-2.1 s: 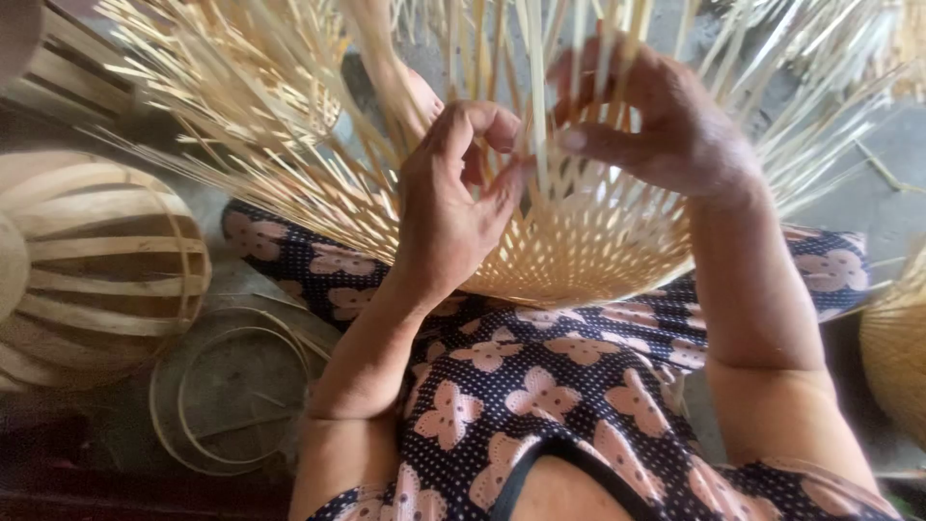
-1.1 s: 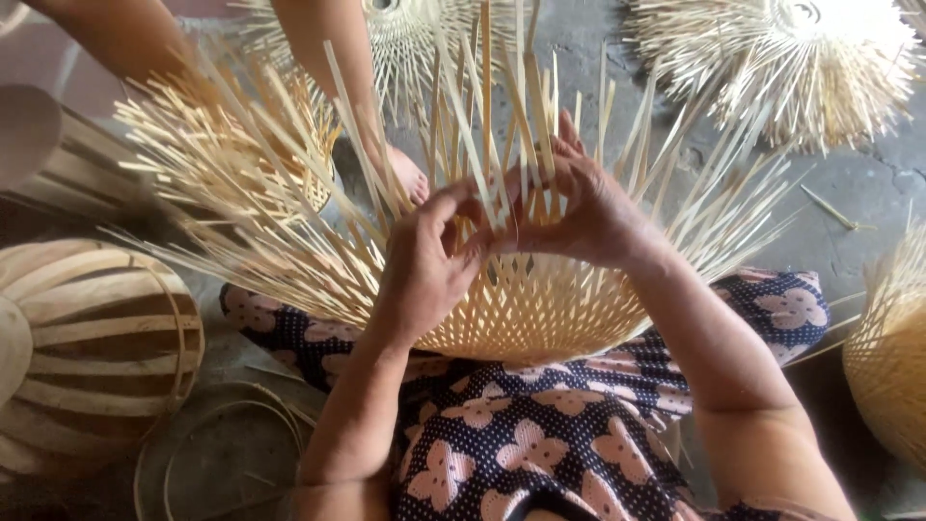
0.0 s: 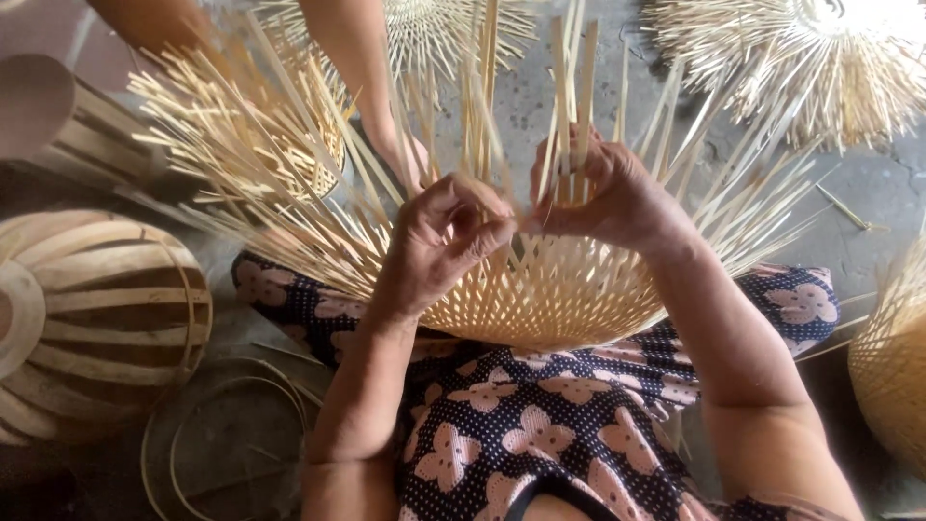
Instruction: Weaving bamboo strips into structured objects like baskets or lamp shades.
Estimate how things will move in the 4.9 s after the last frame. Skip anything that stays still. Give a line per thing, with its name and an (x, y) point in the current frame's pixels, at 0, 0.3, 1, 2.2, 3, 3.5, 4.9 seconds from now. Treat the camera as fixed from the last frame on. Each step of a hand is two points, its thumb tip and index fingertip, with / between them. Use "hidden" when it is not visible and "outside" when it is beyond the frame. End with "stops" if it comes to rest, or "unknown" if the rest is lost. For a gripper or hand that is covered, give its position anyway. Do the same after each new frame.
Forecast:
left hand: (506, 230)/(505, 231) (494, 198)/(493, 189) (506, 274)/(486, 232) (485, 205)/(464, 154) (506, 225)/(503, 231) (502, 220)/(498, 223) (500, 260)/(485, 216)
right hand: (532, 229)/(538, 202) (502, 210)/(518, 183) (532, 185)/(531, 162) (533, 195)/(528, 165) (535, 209)/(527, 184) (506, 182)/(498, 136) (492, 192)/(472, 164)

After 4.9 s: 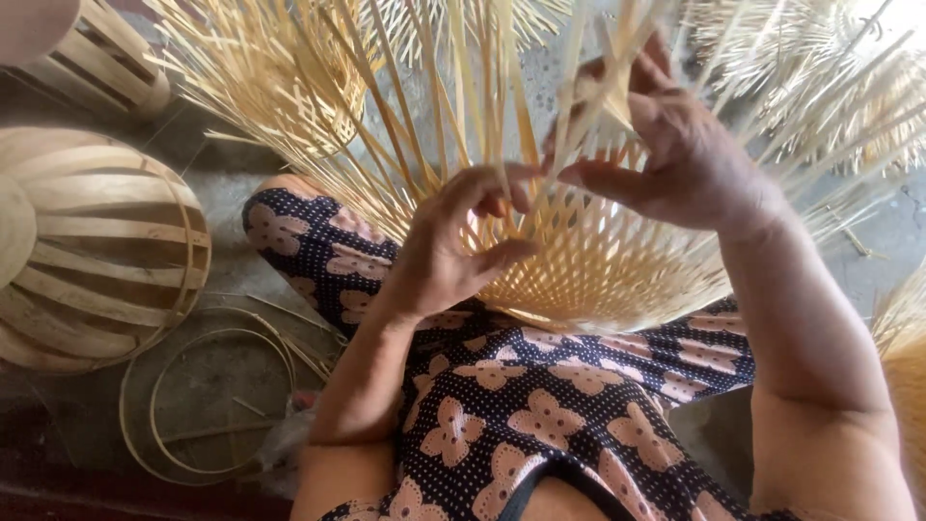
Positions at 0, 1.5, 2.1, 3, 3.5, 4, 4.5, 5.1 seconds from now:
partly woven bamboo basket with long loose strips: (572, 246) (581, 254) (576, 239) (574, 243) (558, 242) (559, 241) (526, 229) (539, 232)
left hand: (540, 242)/(534, 193) (549, 187)/(532, 193) (537, 187)/(520, 119) (555, 162)/(545, 62) (528, 170)/(539, 111) (529, 168)/(526, 150) (528, 155)/(518, 107) (539, 160)/(469, 41)
right hand: (545, 169)/(531, 136) (560, 164)/(570, 148) (680, 176)/(690, 136) (609, 166)/(614, 153) (603, 160)/(615, 145) (585, 153)/(604, 139) (583, 112)/(593, 100) (592, 126)/(606, 75)

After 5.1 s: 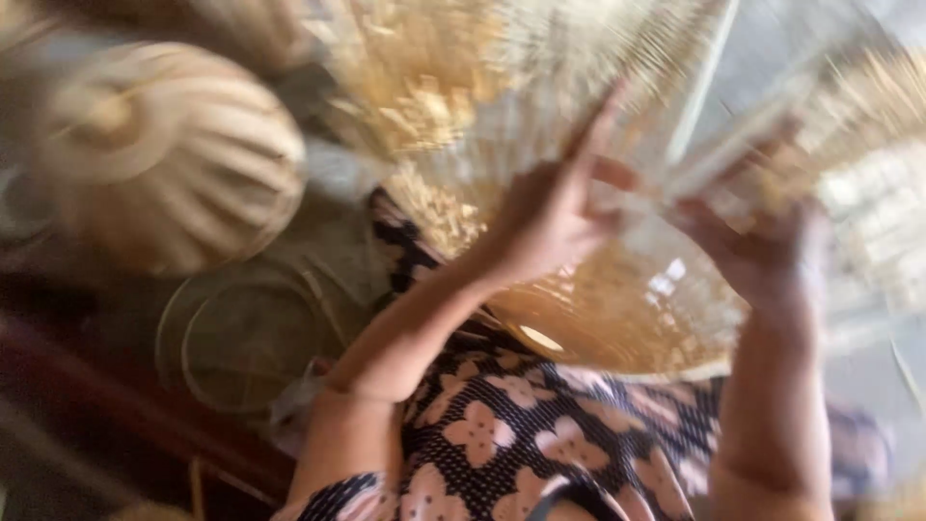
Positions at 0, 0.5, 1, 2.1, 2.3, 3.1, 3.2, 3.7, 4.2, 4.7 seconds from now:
partly woven bamboo basket with long loose strips: (608, 282) (639, 287) (660, 293) (731, 316) (725, 303) (704, 309) (695, 311) (689, 304) (679, 303) (674, 304)
left hand: (638, 218)/(621, 95) (632, 213)/(636, 193) (643, 206)/(644, 200) unknown
right hand: (687, 203)/(717, 162) (674, 219)/(691, 212) (699, 206)/(708, 172) (787, 207)/(845, 141) (851, 266)/outside (768, 238)/(767, 224) (743, 234)/(750, 207) (758, 222)/(758, 214) (734, 237)/(740, 225) (726, 242)/(741, 236)

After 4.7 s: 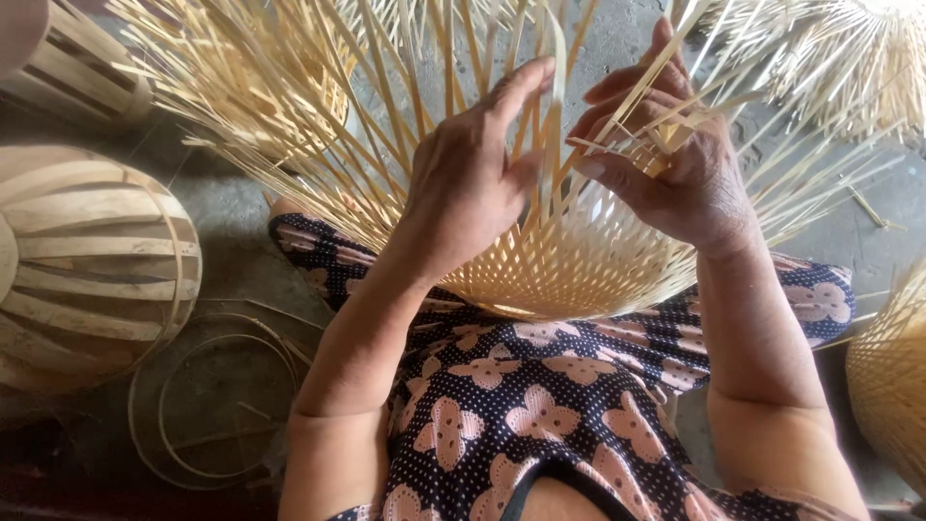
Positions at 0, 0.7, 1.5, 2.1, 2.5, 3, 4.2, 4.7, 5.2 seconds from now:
partly woven bamboo basket with long loose strips: (553, 239) (559, 236) (558, 241) (553, 243) (554, 241) (550, 236) (549, 153) (536, 194) (539, 190)
left hand: (526, 150)/(533, 70) (549, 171)/(551, 172) (533, 166)/(525, 132) (541, 201)/(515, 212) (537, 201)/(516, 209) (530, 185)/(512, 194) (558, 118)/(540, 100) (571, 107)/(558, 64) (560, 107)/(531, 22)
right hand: (573, 157)/(585, 143) (579, 141)/(580, 89) (574, 127)/(577, 109) (551, 160)/(570, 143) (546, 153)/(566, 144) (533, 141)/(556, 108) outside unknown

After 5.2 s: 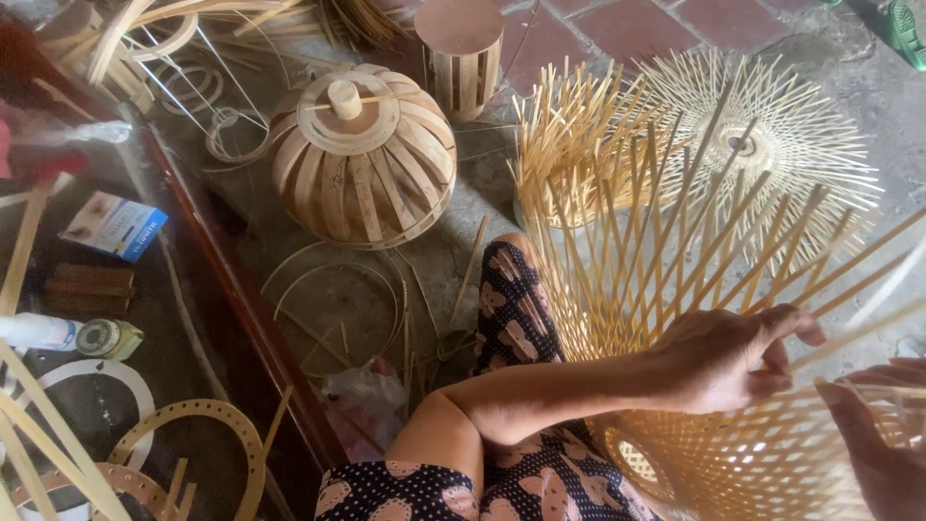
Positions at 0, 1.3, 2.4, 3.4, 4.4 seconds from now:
partly woven bamboo basket with long loose strips: (716, 412) (715, 448) (716, 464) (733, 485) (735, 483)
left hand: (781, 385)/(812, 334) (723, 382)/(758, 347) (748, 417)/(744, 414) (764, 449)/(769, 449) (749, 423)/(746, 416)

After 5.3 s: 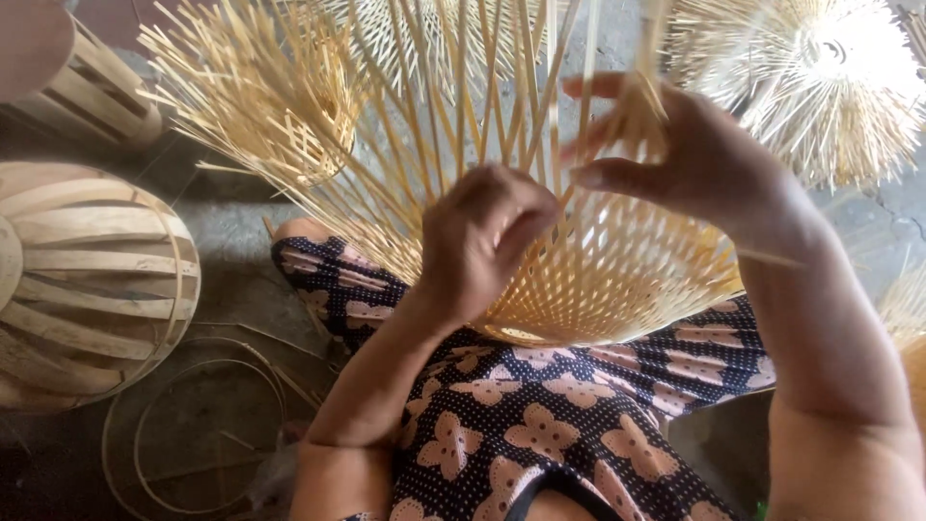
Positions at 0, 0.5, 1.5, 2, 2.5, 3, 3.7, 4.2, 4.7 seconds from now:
partly woven bamboo basket with long loose strips: (572, 260) (556, 258) (554, 274) (550, 276) (546, 267) (533, 268) (539, 267) (540, 265) (552, 263)
left hand: (550, 202)/(540, 207) (525, 188)/(515, 168) (569, 220)/(564, 219) (557, 223)/(558, 233) (555, 214)/(550, 206) (542, 218)/(532, 198) (535, 208)/(539, 200) (531, 217)/(529, 189) (534, 229)/(535, 228)
right hand: (585, 176)/(578, 127) (564, 174)/(570, 144) (596, 193)/(595, 181) (584, 182)/(583, 146) (584, 200)/(577, 187) (596, 201)/(597, 193) (580, 202)/(587, 184) (584, 178)/(585, 157) (581, 172)/(591, 163)

